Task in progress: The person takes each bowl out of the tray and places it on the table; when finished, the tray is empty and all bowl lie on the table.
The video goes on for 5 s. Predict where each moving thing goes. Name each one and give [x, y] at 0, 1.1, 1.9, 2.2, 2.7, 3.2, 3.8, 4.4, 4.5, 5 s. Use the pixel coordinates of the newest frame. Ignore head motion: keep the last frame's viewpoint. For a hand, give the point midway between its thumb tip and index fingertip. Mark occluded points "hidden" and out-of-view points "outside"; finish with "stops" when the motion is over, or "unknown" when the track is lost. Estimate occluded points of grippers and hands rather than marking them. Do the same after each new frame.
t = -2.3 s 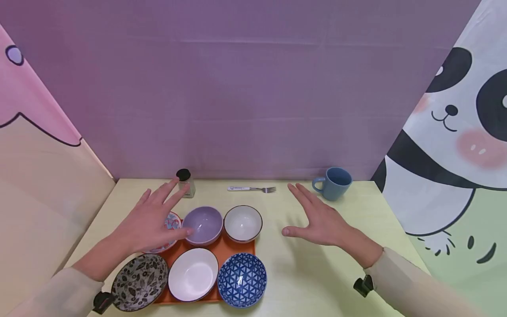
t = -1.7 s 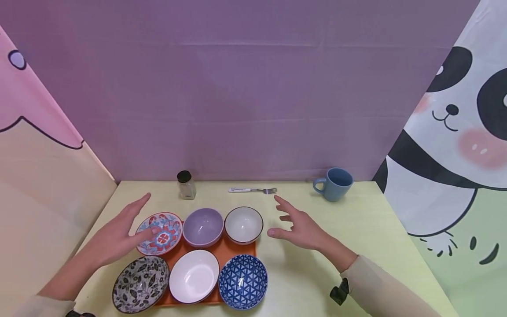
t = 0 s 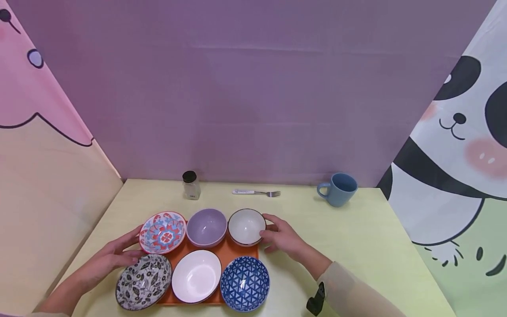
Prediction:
small white bowl with dark rim: [246, 227] [250, 227] [273, 220] [284, 222] [293, 224] stops
purple bowl: [207, 228] [207, 228] [221, 228] [224, 228] [225, 228] stops
red and blue floral bowl: [162, 232] [165, 234] [177, 237] [180, 237] [181, 236] [184, 234] stops
left hand: [137, 238] [138, 240] [148, 240] [154, 239] [149, 239] [156, 234] [147, 226] stops
right hand: [253, 222] [256, 221] [278, 217] [289, 220] [298, 223] [299, 224] [301, 216] [265, 213] [260, 213] [244, 216]

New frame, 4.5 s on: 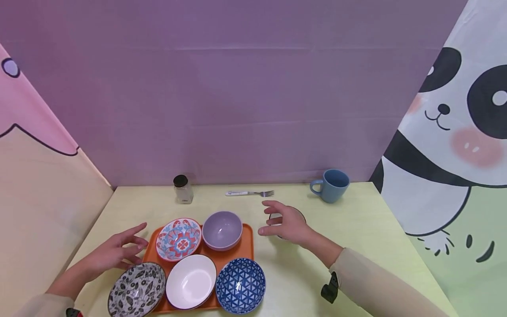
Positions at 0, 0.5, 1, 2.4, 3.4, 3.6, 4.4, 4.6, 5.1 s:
purple bowl: [223, 231] [223, 231] [222, 231] [222, 231] [226, 225] [234, 222] [284, 202] [301, 200] [324, 207]
right hand: [253, 214] [238, 217] [230, 224] [230, 222] [236, 217] [243, 213] [292, 198] [309, 198] [330, 205]

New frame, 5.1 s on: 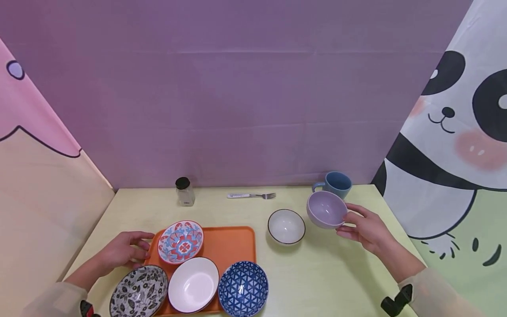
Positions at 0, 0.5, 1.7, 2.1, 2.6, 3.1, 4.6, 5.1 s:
purple bowl: [327, 210] [329, 223] stops
right hand: [333, 208] [334, 222] [333, 226] [335, 225] [316, 201] [259, 203] [192, 229] [190, 234]

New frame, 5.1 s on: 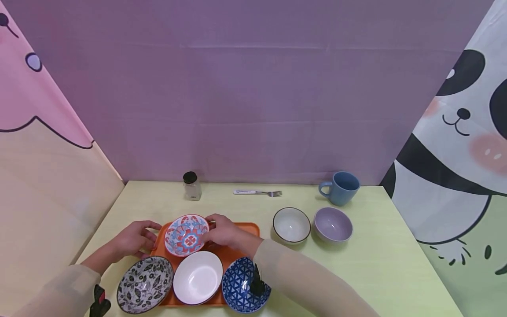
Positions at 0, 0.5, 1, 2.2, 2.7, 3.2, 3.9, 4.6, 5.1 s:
red and blue floral bowl: [187, 235] [186, 236] [186, 235] [202, 222] [212, 214] [235, 208] [289, 207] [349, 207] [374, 215]
right hand: [196, 228] [195, 228] [196, 227] [213, 211] [225, 205] [247, 200] [297, 203] [355, 206] [379, 215]

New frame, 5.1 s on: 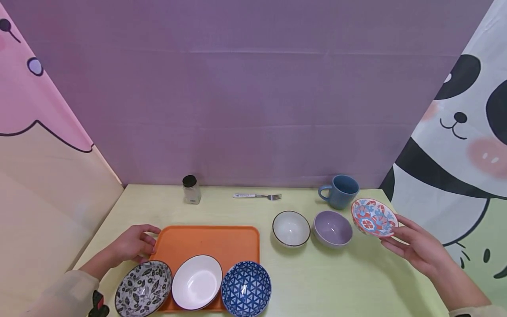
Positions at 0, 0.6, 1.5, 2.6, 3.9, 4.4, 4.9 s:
red and blue floral bowl: [374, 218] [376, 229] [372, 230] stops
right hand: [378, 218] [383, 233] [376, 233] [372, 226] [275, 259] [262, 269] [257, 275]

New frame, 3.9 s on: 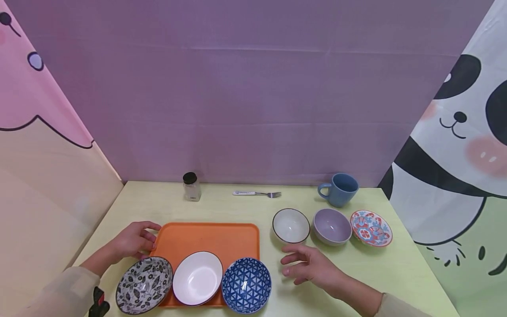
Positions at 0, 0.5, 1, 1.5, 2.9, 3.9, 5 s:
blue triangle-patterned bowl: [246, 285] [246, 285] [246, 286] [246, 286] [267, 273] [289, 278] [289, 281]
right hand: [275, 256] [262, 266] [257, 271] [255, 274] [276, 260] [296, 266] [301, 263]

